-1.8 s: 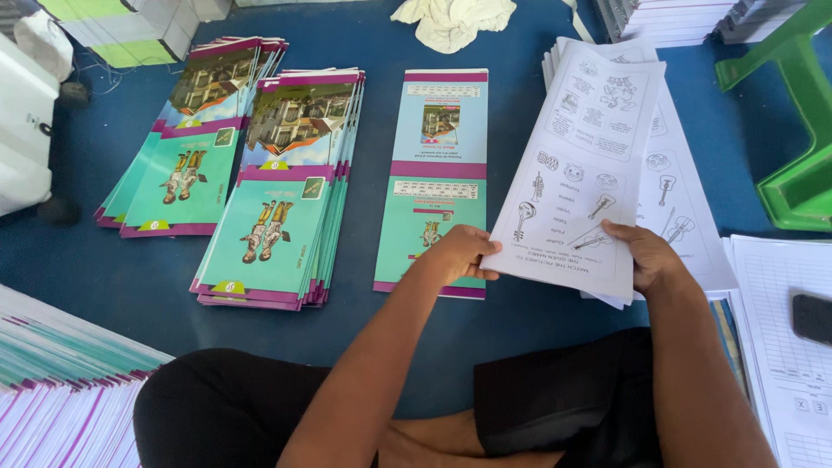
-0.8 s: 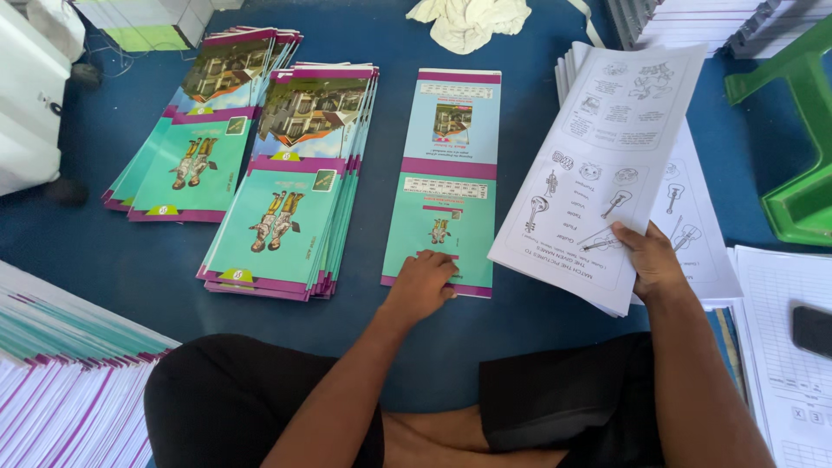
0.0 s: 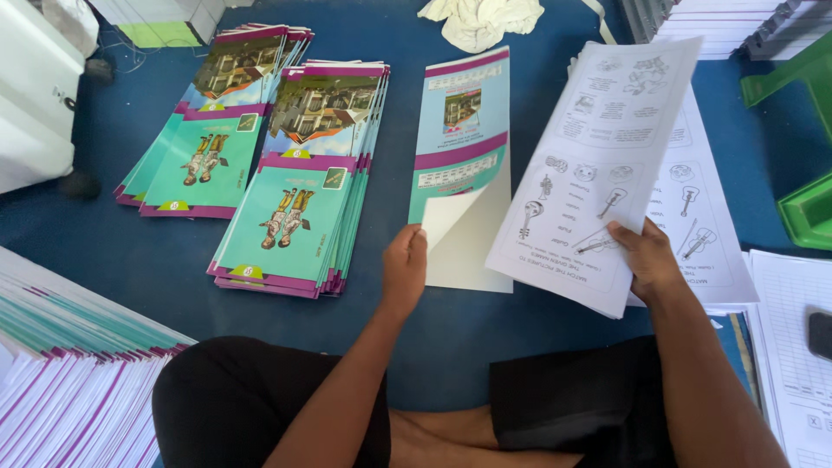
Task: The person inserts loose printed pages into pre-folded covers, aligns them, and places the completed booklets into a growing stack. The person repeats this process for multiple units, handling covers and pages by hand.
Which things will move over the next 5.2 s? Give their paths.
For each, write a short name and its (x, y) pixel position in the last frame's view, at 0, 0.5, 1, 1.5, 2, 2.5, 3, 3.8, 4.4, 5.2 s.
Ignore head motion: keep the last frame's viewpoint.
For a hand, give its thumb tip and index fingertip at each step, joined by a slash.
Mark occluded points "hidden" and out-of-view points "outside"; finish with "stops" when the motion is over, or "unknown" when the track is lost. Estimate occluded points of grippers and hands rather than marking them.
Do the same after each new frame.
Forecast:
teal and purple folded cover: (462, 161) (449, 148) (450, 155) (456, 162) (454, 163) (457, 163) (457, 168) (459, 177) (455, 157) (469, 126)
bunch of white printed pages: (595, 172) (516, 171) (485, 232) (504, 164) (505, 157) (505, 142) (500, 139) hidden hidden hidden
left hand: (420, 232)/(428, 232) (400, 227)/(412, 228) (426, 244)/(434, 244) (395, 229)/(389, 221) (397, 237)/(407, 223) (401, 236)/(413, 222) (411, 243)/(414, 229) (415, 248)/(416, 231) (406, 182)/(415, 181) (397, 90)/(401, 71)
right hand: (611, 226)/(612, 213) (538, 213)/(536, 203) (487, 211)/(485, 202) (486, 216)/(483, 198) (487, 214)/(484, 199) (490, 211)/(486, 202) (490, 213)/(486, 209) (487, 218)/(487, 216) (497, 221)/(500, 200) (518, 103)/(522, 78)

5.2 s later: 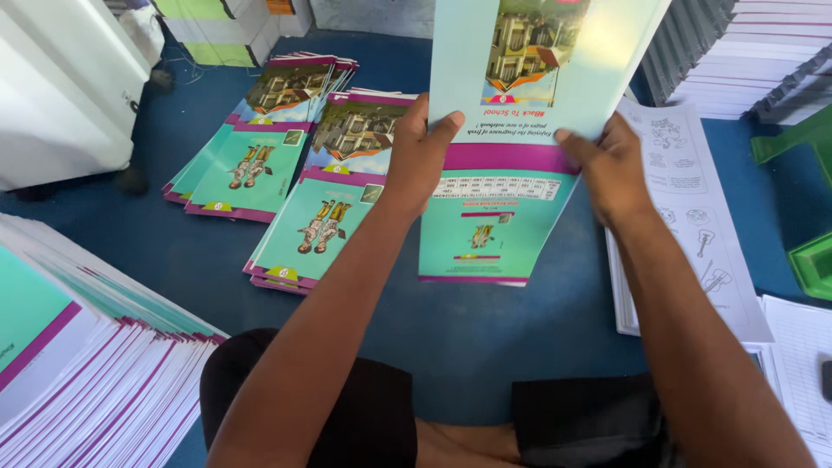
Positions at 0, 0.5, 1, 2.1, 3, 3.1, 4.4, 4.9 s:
teal and purple folded cover: (507, 155) (507, 157) (508, 163) (513, 171) (490, 131) (474, 126) outside outside
left hand: (460, 116)/(463, 101) (460, 122)/(465, 99) (465, 128)/(467, 108) (467, 163)/(466, 145) (435, 200)/(438, 177) (422, 198)/(425, 171) outside outside
right hand: (561, 136)/(565, 116) (565, 134)/(575, 100) (559, 145)/(564, 107) (537, 222)/(534, 211) (526, 215)/(518, 204) (513, 209)/(505, 196) outside outside

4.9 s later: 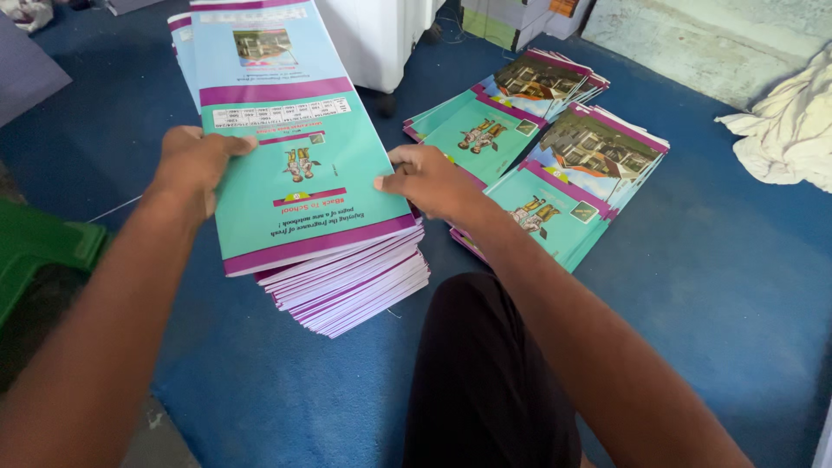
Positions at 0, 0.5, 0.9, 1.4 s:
left hand: (252, 139)/(247, 138) (258, 148)/(230, 145) (263, 156)/(252, 142) (264, 163)/(243, 154)

